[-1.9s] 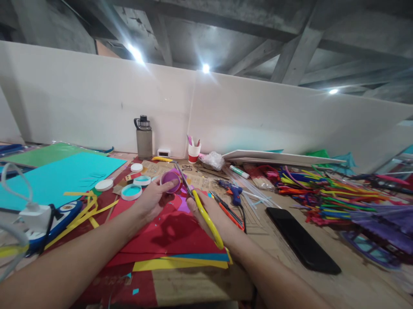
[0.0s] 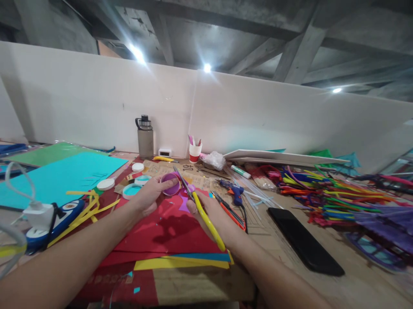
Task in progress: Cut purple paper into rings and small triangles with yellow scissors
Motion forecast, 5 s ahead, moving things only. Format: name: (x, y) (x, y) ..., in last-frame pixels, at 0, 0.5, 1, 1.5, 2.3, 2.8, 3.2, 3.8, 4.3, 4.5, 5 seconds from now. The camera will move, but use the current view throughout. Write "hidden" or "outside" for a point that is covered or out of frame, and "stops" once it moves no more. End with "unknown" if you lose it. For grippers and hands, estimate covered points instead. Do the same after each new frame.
purple paper piece: (184, 184) (184, 185) (183, 185) (183, 186) (184, 186) (183, 185) (181, 184) (178, 181) (178, 180) (177, 179) (175, 177)

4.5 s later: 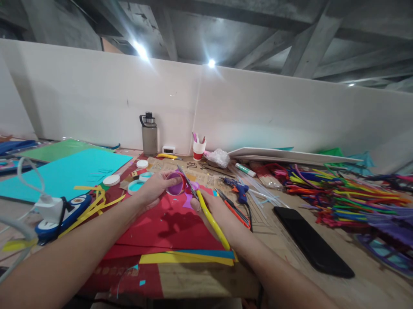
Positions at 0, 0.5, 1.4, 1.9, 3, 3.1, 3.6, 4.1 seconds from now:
purple paper piece: (181, 175) (179, 173) (178, 172) (177, 170) (173, 168) stops

